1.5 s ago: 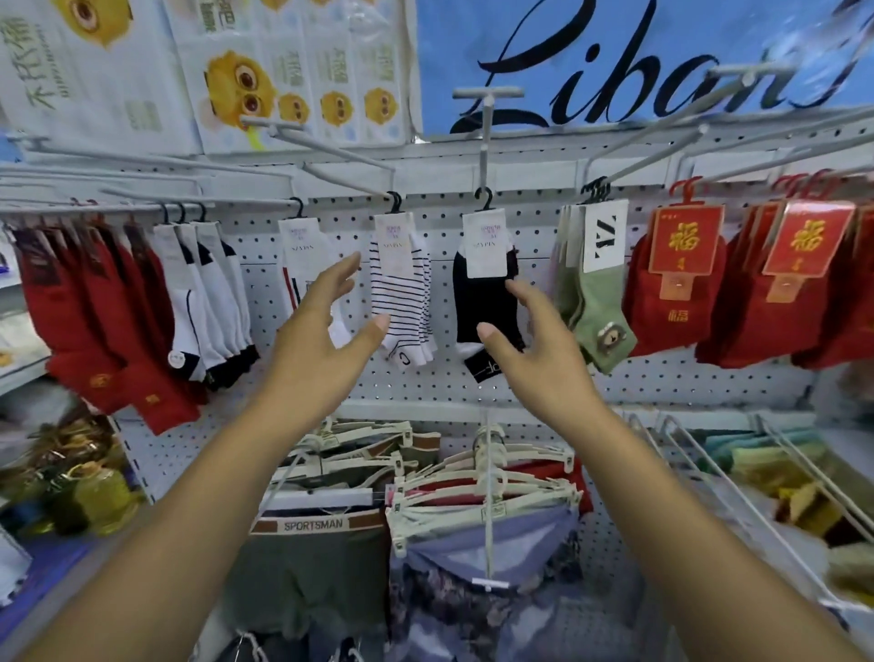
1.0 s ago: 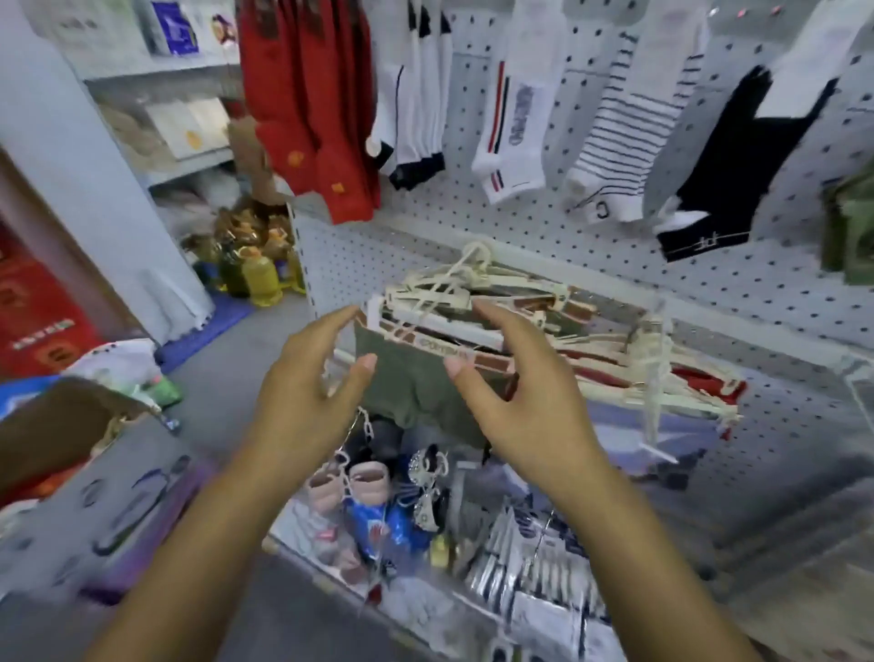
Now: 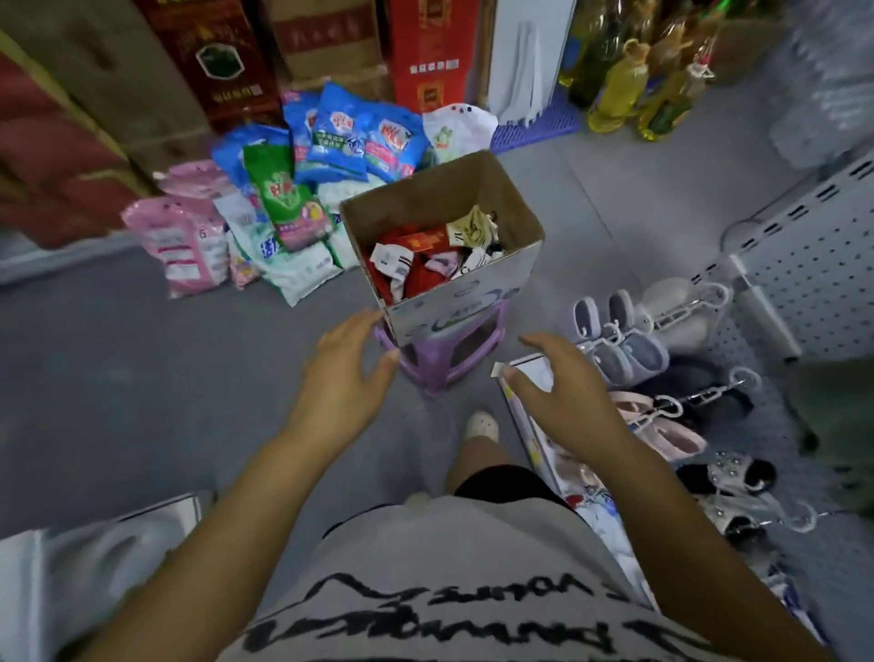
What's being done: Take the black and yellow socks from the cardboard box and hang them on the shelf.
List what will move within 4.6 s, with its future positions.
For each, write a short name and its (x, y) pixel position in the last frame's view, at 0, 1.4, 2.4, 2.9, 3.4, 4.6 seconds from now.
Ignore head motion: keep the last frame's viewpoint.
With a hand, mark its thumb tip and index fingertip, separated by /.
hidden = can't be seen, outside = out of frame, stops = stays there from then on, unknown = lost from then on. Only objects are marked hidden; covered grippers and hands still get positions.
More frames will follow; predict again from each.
yellow bear socks: (472, 228) (460, 221) (455, 193) (469, 209) (461, 206) (465, 143)
black socks with white heel and PF lettering: hidden hidden hidden (441, 247) (432, 234) (416, 170)
left hand: (395, 355)/(382, 316) (389, 250)/(350, 247) (409, 201)/(410, 208) (450, 221)/(444, 240) (436, 212)/(428, 226) (413, 150)/(412, 159)
right hand: (508, 375)/(519, 344) (452, 225)/(476, 209) (456, 187)/(454, 190) (467, 198)/(468, 210) (458, 195)/(462, 202) (454, 135)/(458, 141)

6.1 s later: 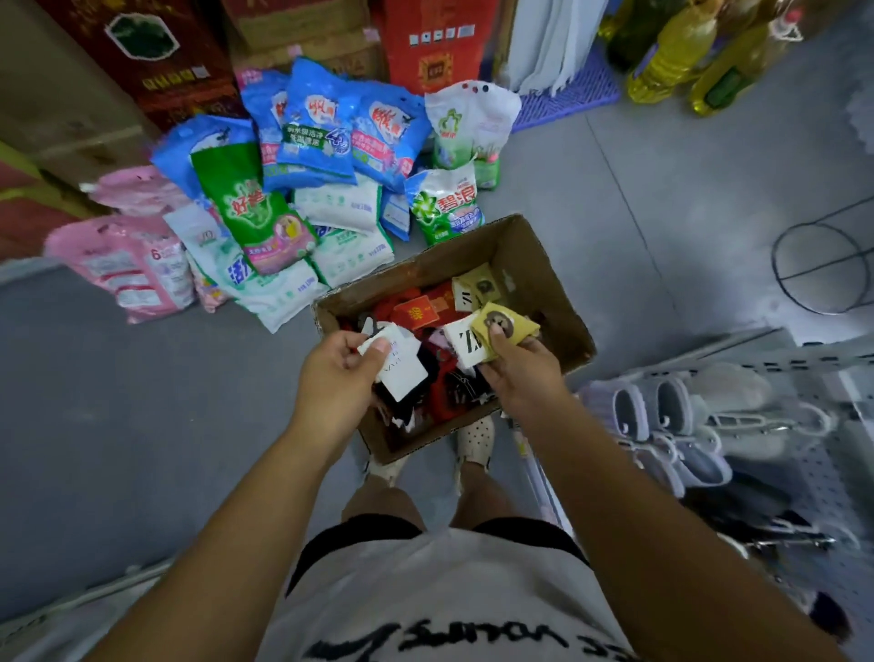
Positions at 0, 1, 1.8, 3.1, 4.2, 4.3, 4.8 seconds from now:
yellow bear socks: (496, 332) outside hidden hidden hidden hidden hidden
black socks with white heel and PF lettering: (403, 373) (533, 548) outside hidden hidden hidden hidden
left hand: (383, 336)/(379, 345) outside/(606, 639) unknown
right hand: (489, 329)/(494, 330) outside unknown

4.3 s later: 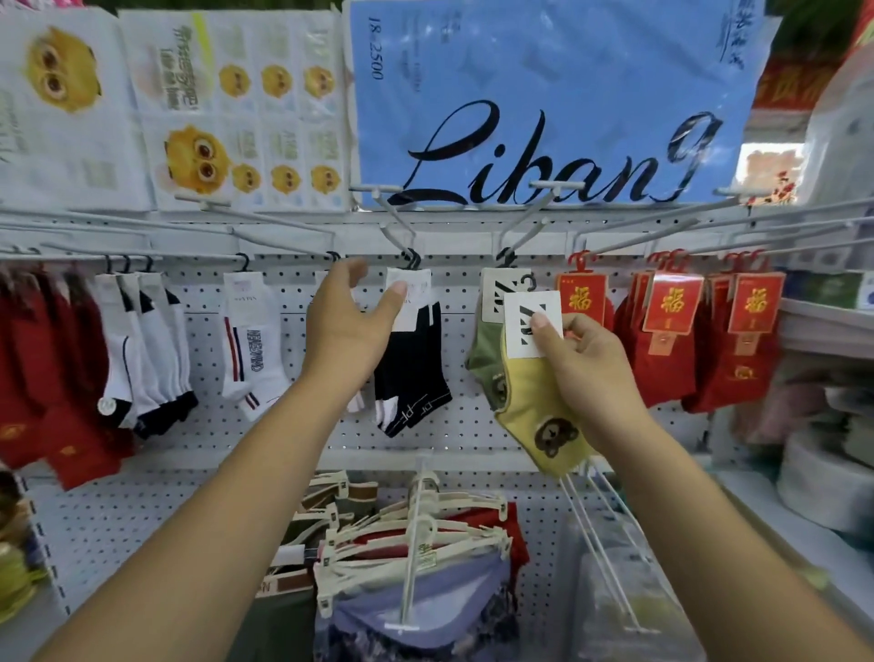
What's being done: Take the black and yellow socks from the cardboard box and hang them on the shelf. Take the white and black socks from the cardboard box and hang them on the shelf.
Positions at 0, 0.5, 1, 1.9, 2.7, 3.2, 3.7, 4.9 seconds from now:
yellow bear socks: (541, 389) (526, 347) (513, 351) (362, 447) hidden hidden hidden hidden
left hand: (399, 282)/(370, 263) (431, 287)/(415, 249) (431, 307)/(414, 251) outside unknown
right hand: (537, 310)/(533, 333) (516, 283)/(520, 282) (511, 307)/(529, 303) outside outside outside outside outside

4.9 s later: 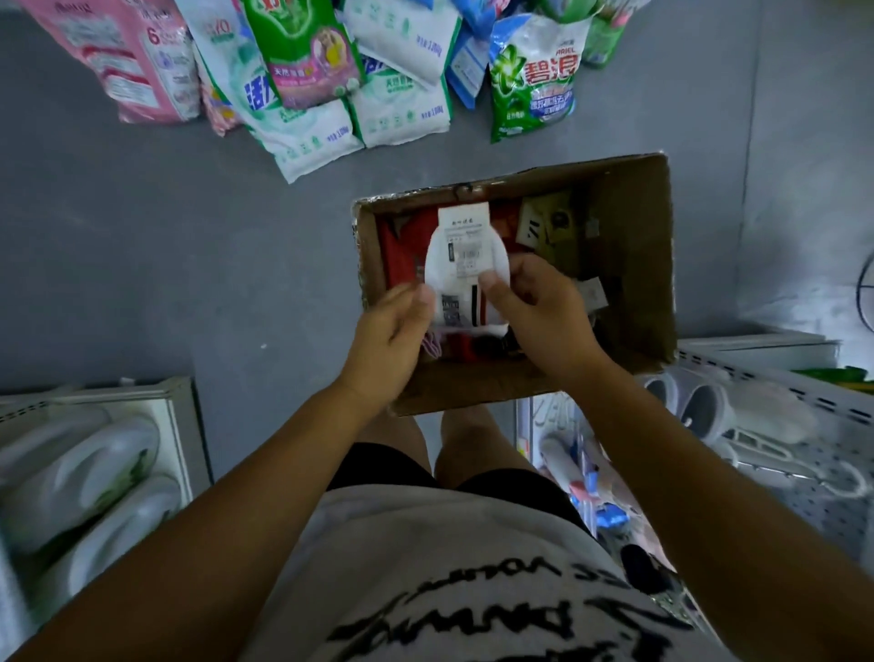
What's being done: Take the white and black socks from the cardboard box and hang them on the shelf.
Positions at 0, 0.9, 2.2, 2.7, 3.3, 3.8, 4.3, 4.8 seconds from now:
white socks with red and black stripes: (466, 274) (438, 357) (501, 380) (538, 570) outside outside outside outside
black socks with white heel and S logo: (591, 298) (528, 319) (579, 420) (533, 634) outside outside outside outside
left hand: (437, 286)/(458, 289) (452, 358)/(443, 337) (516, 436)/(535, 392) outside/(578, 624) outside outside outside outside
right hand: (485, 278)/(485, 278) (535, 330)/(538, 288) (642, 450)/(589, 400) outside outside outside outside outside

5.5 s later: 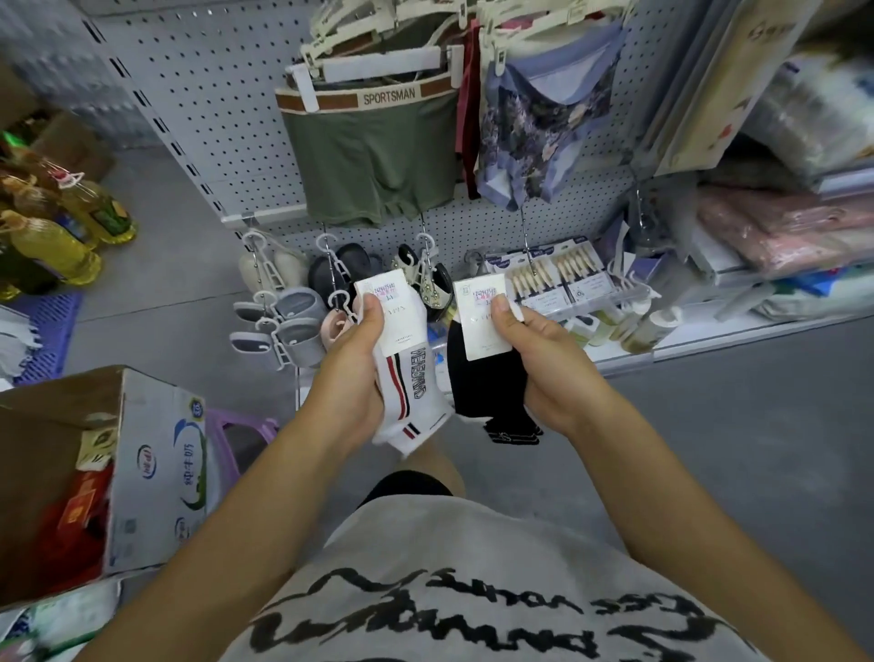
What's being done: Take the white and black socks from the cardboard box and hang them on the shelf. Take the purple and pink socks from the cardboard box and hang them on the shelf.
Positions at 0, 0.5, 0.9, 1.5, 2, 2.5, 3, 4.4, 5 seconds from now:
white socks with red and black stripes: (403, 366) (350, 54) outside outside outside outside outside outside hidden
black socks with white heel and S logo: (488, 369) (471, 74) outside outside outside outside outside outside hidden
left hand: (375, 299)/(404, 304) outside/(344, 5) outside outside outside outside outside outside (173, 335)/(131, 327)
right hand: (493, 299)/(467, 310) outside/(449, 1) outside outside outside outside outside outside (234, 261)/(209, 225)

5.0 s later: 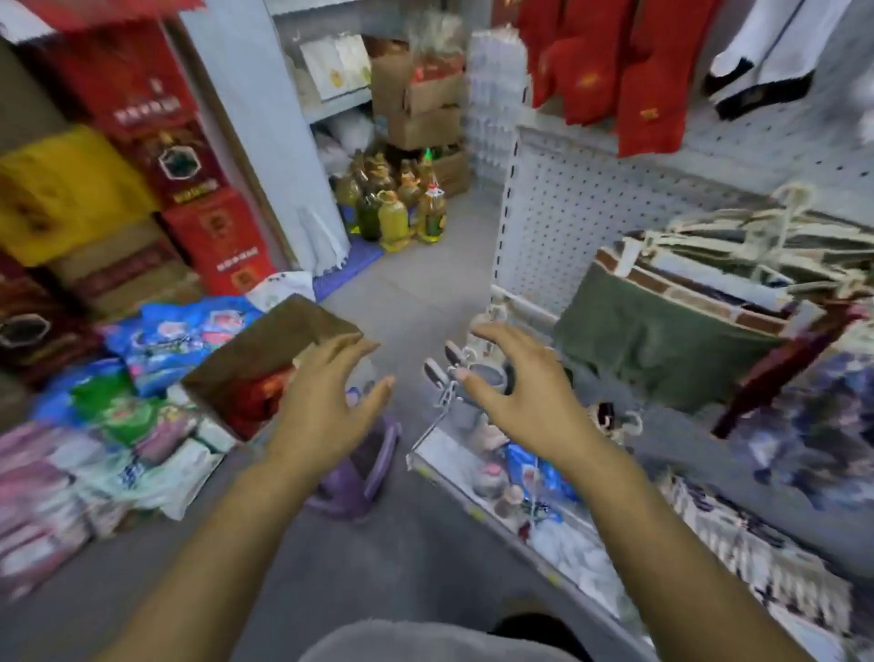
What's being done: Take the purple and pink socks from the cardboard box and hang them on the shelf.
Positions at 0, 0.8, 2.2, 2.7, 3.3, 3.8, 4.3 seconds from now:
pink bear socks: hidden hidden (290, 360) (260, 350) (264, 302) (313, 301) (409, 381)
left hand: (390, 388)/(377, 360) (225, 415)/(202, 422) (226, 390)/(208, 398) (226, 342)/(247, 371) (254, 282)/(285, 294) (306, 286)/(327, 280) (429, 339)/(444, 333)
right hand: (462, 376)/(469, 338) (300, 353)/(300, 351) (286, 351)/(294, 359) (268, 329)/(259, 339) (268, 278)/(266, 296) (338, 280)/(337, 290) (460, 369)/(422, 382)

